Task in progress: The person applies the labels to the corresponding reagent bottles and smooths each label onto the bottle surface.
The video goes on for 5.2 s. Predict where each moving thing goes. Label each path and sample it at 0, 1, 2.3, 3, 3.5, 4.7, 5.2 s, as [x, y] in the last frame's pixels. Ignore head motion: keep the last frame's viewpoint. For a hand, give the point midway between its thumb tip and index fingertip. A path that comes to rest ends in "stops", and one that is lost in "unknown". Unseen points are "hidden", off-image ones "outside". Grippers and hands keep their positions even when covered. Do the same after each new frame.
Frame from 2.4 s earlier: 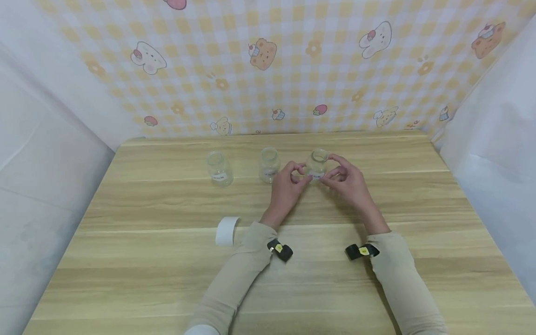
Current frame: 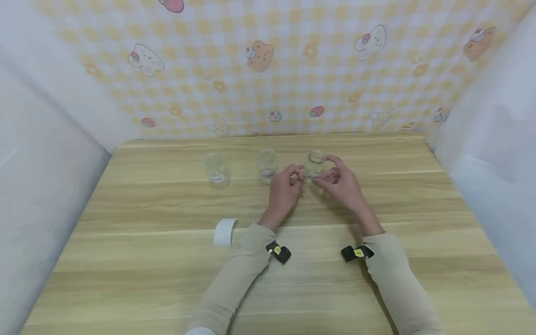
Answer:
left hand: [300, 180] [302, 180] [305, 181] [304, 180] [303, 180] [299, 188] [287, 201]
right hand: [318, 169] [316, 168] [320, 167] [319, 167] [320, 167] [325, 183] [311, 203]

